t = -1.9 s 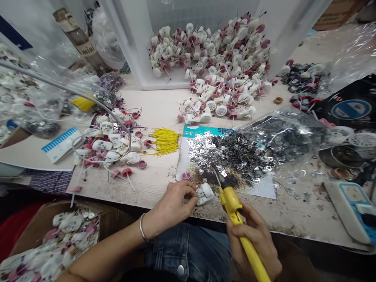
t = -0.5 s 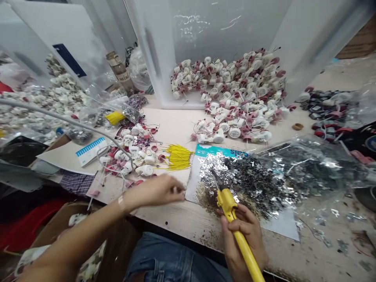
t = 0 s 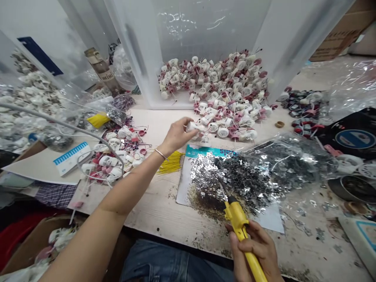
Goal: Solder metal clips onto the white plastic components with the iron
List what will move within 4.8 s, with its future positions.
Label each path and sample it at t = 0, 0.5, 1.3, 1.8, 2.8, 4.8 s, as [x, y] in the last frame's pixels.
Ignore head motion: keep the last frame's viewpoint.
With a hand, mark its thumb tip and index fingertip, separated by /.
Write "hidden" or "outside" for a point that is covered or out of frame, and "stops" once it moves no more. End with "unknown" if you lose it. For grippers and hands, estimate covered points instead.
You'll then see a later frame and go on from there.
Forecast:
yellow soldering iron: [239, 224] [249, 242] [223, 223] [230, 228] [233, 238] hidden
white plastic component with pink cap: [193, 128] [180, 105] [206, 210] [209, 217] stops
white plastic component with pink cap: hidden [193, 105] [187, 138] stops
left hand: [198, 131]/[194, 123] [190, 98]/[186, 94] [195, 217]/[196, 212] [177, 200]/[180, 196] [201, 231]/[203, 241] [204, 219]/[204, 220]
right hand: [231, 234]/[236, 248] [239, 251]/[246, 268] [215, 223]/[214, 226] [218, 226]/[222, 232] [214, 234]/[228, 251] unknown

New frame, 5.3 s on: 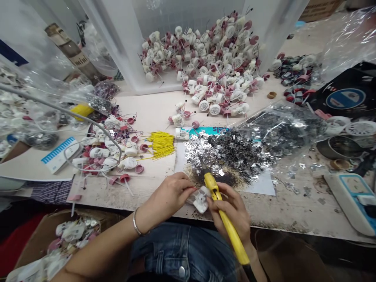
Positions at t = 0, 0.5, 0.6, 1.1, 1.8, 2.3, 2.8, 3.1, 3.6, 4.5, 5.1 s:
yellow soldering iron: [220, 205] [231, 220] [229, 217] [225, 215] [232, 208] [254, 214] [283, 230] [281, 230] [261, 218] [238, 189] [249, 232]
white plastic component with pink cap: [201, 200] [195, 202] [195, 202] [195, 202] [208, 205] stops
left hand: [194, 188]/[197, 191] [194, 176]/[194, 180] [194, 176]/[193, 181] [193, 176]/[194, 182] [186, 165]/[186, 168] [167, 147]/[170, 150] [240, 177]/[237, 182] [227, 184]/[230, 184] [234, 184]/[234, 184] [213, 179]/[212, 186] [216, 180]/[210, 186]
right hand: [211, 201]/[210, 205] [235, 232]/[235, 217] [233, 230]/[231, 214] [232, 231]/[227, 215] [216, 208]/[221, 215] [244, 218]/[249, 228] [268, 237]/[286, 245] [271, 237]/[296, 245] [251, 222]/[255, 224] [232, 195]/[229, 189] [253, 250]/[256, 240]

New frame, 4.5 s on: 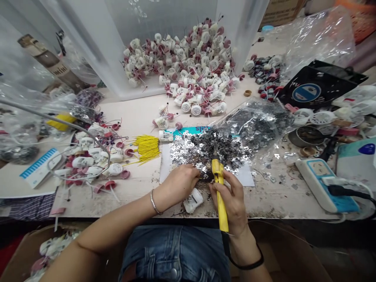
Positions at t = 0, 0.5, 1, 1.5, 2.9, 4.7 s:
yellow soldering iron: [219, 184] [229, 223] [226, 222] hidden [203, 193] [225, 222]
white plastic component with pink cap: [193, 201] [193, 201] [193, 201] [193, 201] [191, 190] [189, 192]
left hand: [197, 177]/[197, 184] [200, 178]/[195, 184] [199, 177]/[196, 184] [195, 187]/[196, 193] [185, 197]/[189, 197] [182, 201]/[184, 204]
right hand: [215, 190]/[210, 185] [233, 241]/[233, 230] [231, 238]/[227, 226] unknown

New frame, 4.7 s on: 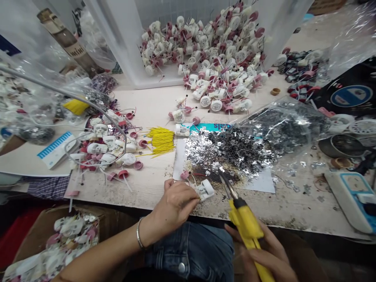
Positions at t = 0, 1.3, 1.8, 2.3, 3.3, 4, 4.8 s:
yellow soldering iron: [247, 227] hidden hidden [235, 219] [207, 192] [229, 195] [238, 202]
white plastic component with pink cap: [182, 131] [182, 131] [182, 131] [182, 131] [182, 131] [177, 119] [197, 186]
left hand: [198, 199]/[200, 202] [194, 200]/[196, 205] [194, 201]/[196, 210] [196, 201]/[197, 209] [88, 236]/[85, 237] [182, 130]/[183, 126] [206, 199]/[190, 184]

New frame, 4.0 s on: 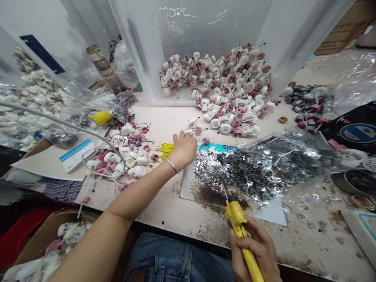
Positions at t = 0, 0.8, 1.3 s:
yellow soldering iron: [238, 222] [248, 232] [215, 216]
white plastic component with pink cap: [189, 138] [204, 208] [202, 212]
left hand: [192, 149]/[194, 145] [214, 224]/[197, 205] [177, 214]/[175, 220]
right hand: [231, 232]/[236, 245] [238, 237]/[244, 253] [212, 219]/[207, 220]

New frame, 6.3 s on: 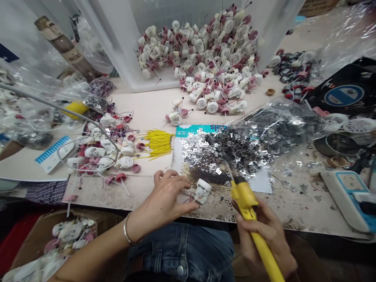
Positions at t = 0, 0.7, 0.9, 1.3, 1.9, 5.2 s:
left hand: [200, 204]/[193, 192] [199, 176]/[199, 180] [199, 174]/[198, 179] [199, 174]/[198, 180] [200, 174]/[198, 181] [211, 182]/[209, 186]

